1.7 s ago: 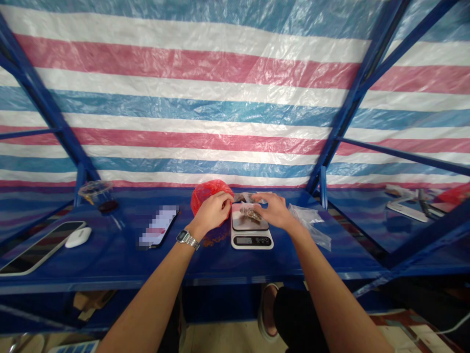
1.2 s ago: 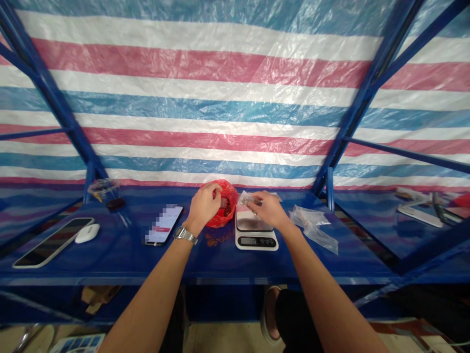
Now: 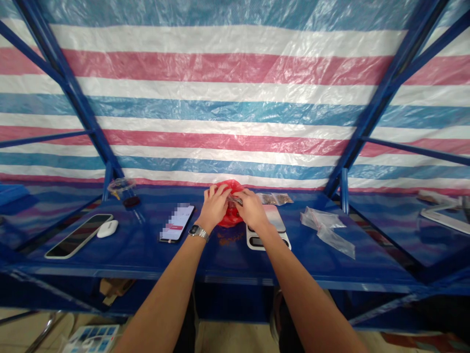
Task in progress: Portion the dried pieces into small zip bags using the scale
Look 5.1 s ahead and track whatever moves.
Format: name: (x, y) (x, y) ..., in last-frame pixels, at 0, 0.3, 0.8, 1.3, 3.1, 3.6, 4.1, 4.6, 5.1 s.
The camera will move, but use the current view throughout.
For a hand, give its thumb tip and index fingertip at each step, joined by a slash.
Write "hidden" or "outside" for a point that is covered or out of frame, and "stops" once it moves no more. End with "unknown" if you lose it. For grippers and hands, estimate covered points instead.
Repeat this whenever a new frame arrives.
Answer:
small clear zip bag: (234, 200) (244, 195) (266, 207) (270, 208) (265, 209) (259, 218) (261, 219) (262, 225) (257, 226)
left hand: (226, 201)/(234, 192) (231, 195)/(228, 177) stops
right hand: (238, 202)/(231, 197) (248, 196)/(245, 192) (270, 211)/(267, 201) (290, 202)/(280, 197) (274, 207)/(273, 207) (267, 216)/(267, 213) (273, 209)/(270, 214) (271, 211)/(267, 216) (263, 212)/(261, 218)

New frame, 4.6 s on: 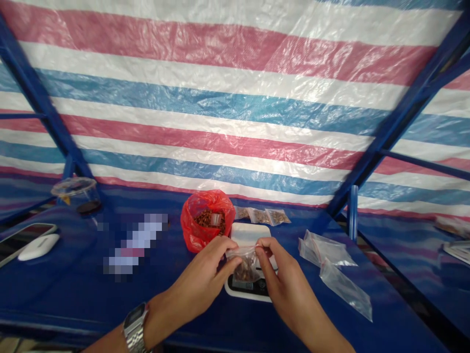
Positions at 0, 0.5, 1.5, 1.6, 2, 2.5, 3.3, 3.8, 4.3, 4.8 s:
small clear zip bag: (245, 266) (237, 269) (230, 264) (232, 268) (239, 268) (243, 261) (247, 263) (246, 260) (259, 254) (293, 217)
left hand: (238, 258)/(239, 255) (232, 251)/(232, 258) (228, 251)/(228, 260) (230, 252)/(231, 259) (240, 252)/(239, 257) (245, 246)/(242, 248) (247, 247)/(245, 251) (247, 249)/(245, 254) (246, 246)/(246, 242) (244, 246)/(252, 237)
right hand: (258, 249)/(253, 253) (246, 251)/(244, 258) (232, 252)/(233, 260) (231, 252)/(232, 259) (240, 254)/(238, 257) (252, 249)/(250, 253) (252, 245)/(247, 254) (251, 245)/(247, 254) (266, 235)/(264, 239) (299, 208)/(297, 211)

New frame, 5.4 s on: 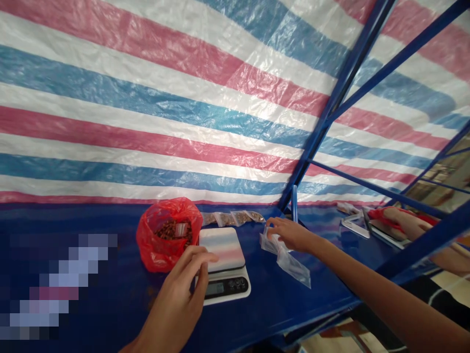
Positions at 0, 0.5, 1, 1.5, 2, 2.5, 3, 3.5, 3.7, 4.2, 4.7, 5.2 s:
small clear zip bag: (273, 238) (276, 219) (200, 282) (178, 282) (187, 276) (175, 256) (155, 272) (114, 265) (131, 266) (122, 251) (126, 243) (108, 240)
small clear scoop cup: (181, 229) (181, 229) (181, 229) (181, 229) (181, 229) (181, 229) (176, 229) (171, 245) (157, 249) (163, 248) (169, 246) (172, 234)
red plastic bag of dried pieces: (169, 233) (169, 233) (169, 233) (169, 233) (169, 233) (169, 233) (169, 233) (151, 252) (156, 246) (156, 246) (154, 250) (141, 250)
left hand: (207, 263)/(217, 262) (214, 263)/(222, 259) (211, 286)/(218, 258) (184, 283)/(200, 259) (194, 289)/(200, 243) (167, 262)/(176, 248) (141, 274)/(164, 261) (115, 267)/(109, 249) (132, 263)/(124, 258) (135, 251)/(119, 240) (141, 243)/(130, 232) (103, 252)/(111, 223)
right hand: (283, 237)/(270, 239) (279, 216)/(273, 219) (217, 267)/(209, 275) (196, 276)/(187, 286) (217, 294)/(179, 265) (200, 241)/(188, 237) (176, 228)/(178, 220) (175, 252)/(166, 244) (161, 263)/(155, 251) (177, 237)/(169, 236) (171, 250)/(160, 241) (172, 241)/(172, 230)

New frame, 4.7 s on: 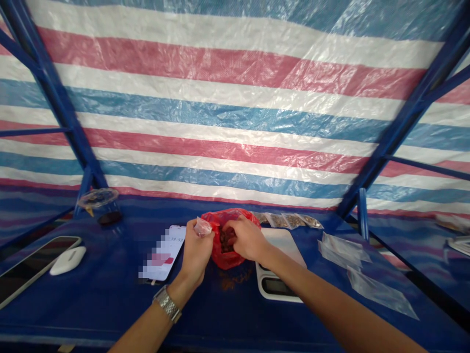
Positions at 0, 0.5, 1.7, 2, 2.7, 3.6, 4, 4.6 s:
small clear zip bag: (203, 228) (194, 224) (238, 233) (218, 224) (216, 255) (213, 246) (224, 247) (221, 243)
small clear scoop cup: (230, 237) (234, 226) (246, 223) (242, 212) (235, 238) (230, 240) (231, 238) (228, 233)
left hand: (213, 230)/(204, 220) (192, 232)/(194, 211) (251, 234)/(249, 220) (229, 218)/(226, 214) (219, 260)/(219, 251) (225, 249)/(222, 240) (231, 245)/(230, 242) (230, 241)/(227, 240)
right hand: (233, 240)/(224, 231) (237, 232)/(236, 222) (260, 240)/(231, 223) (250, 221)/(236, 208) (245, 241)/(234, 236) (238, 246)/(231, 240) (239, 244)/(233, 236) (238, 233)/(225, 236)

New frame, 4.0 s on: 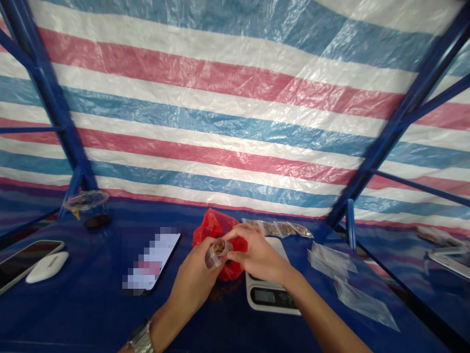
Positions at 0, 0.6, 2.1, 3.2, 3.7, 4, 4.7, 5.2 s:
small clear zip bag: (214, 256) (211, 252) (188, 240) (196, 244) (191, 254) (191, 251) (193, 248) (204, 248)
small clear scoop cup: (221, 247) (218, 242) (221, 242) (216, 222) (219, 248) (218, 252) (217, 243) (214, 236)
left hand: (221, 254)/(220, 251) (221, 251)/(218, 249) (199, 240)/(196, 239) (203, 242)/(200, 241) (194, 262)/(192, 251) (204, 259)/(196, 246) (201, 249)/(200, 243) (208, 251)/(208, 243)
right hand: (229, 253)/(223, 245) (229, 242)/(215, 246) (220, 249)/(214, 242) (223, 229)/(211, 224) (228, 251)/(217, 248) (225, 256)/(214, 252) (225, 243)/(216, 240) (219, 239)/(215, 237)

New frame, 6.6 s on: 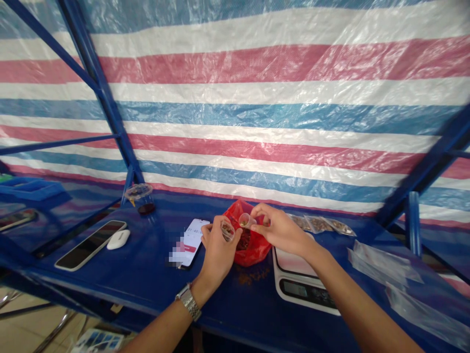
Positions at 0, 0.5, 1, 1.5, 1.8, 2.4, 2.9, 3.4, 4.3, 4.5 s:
small clear zip bag: (227, 230) (231, 227) (243, 230) (244, 229) (246, 229) (254, 217) (244, 226) (244, 226) (243, 223) (244, 221)
small clear scoop cup: (245, 222) (240, 234) hidden hidden hidden (244, 237) stops
left hand: (237, 229)/(230, 223) (240, 234)/(233, 219) (254, 236)/(248, 218) (253, 231)/(252, 218) (251, 229)/(254, 219) (239, 229)/(238, 218) (228, 236)/(234, 218) (227, 238)/(234, 218) (233, 241)/(241, 227) (233, 242)/(241, 230)
right hand: (253, 227)/(250, 223) (242, 237)/(238, 234) (257, 224)/(244, 221) (258, 218)/(254, 203) (256, 216)/(255, 205) (257, 209)/(255, 211) (245, 221)/(240, 217) (249, 219)/(243, 216) (252, 218)/(241, 212) (251, 218)/(240, 212)

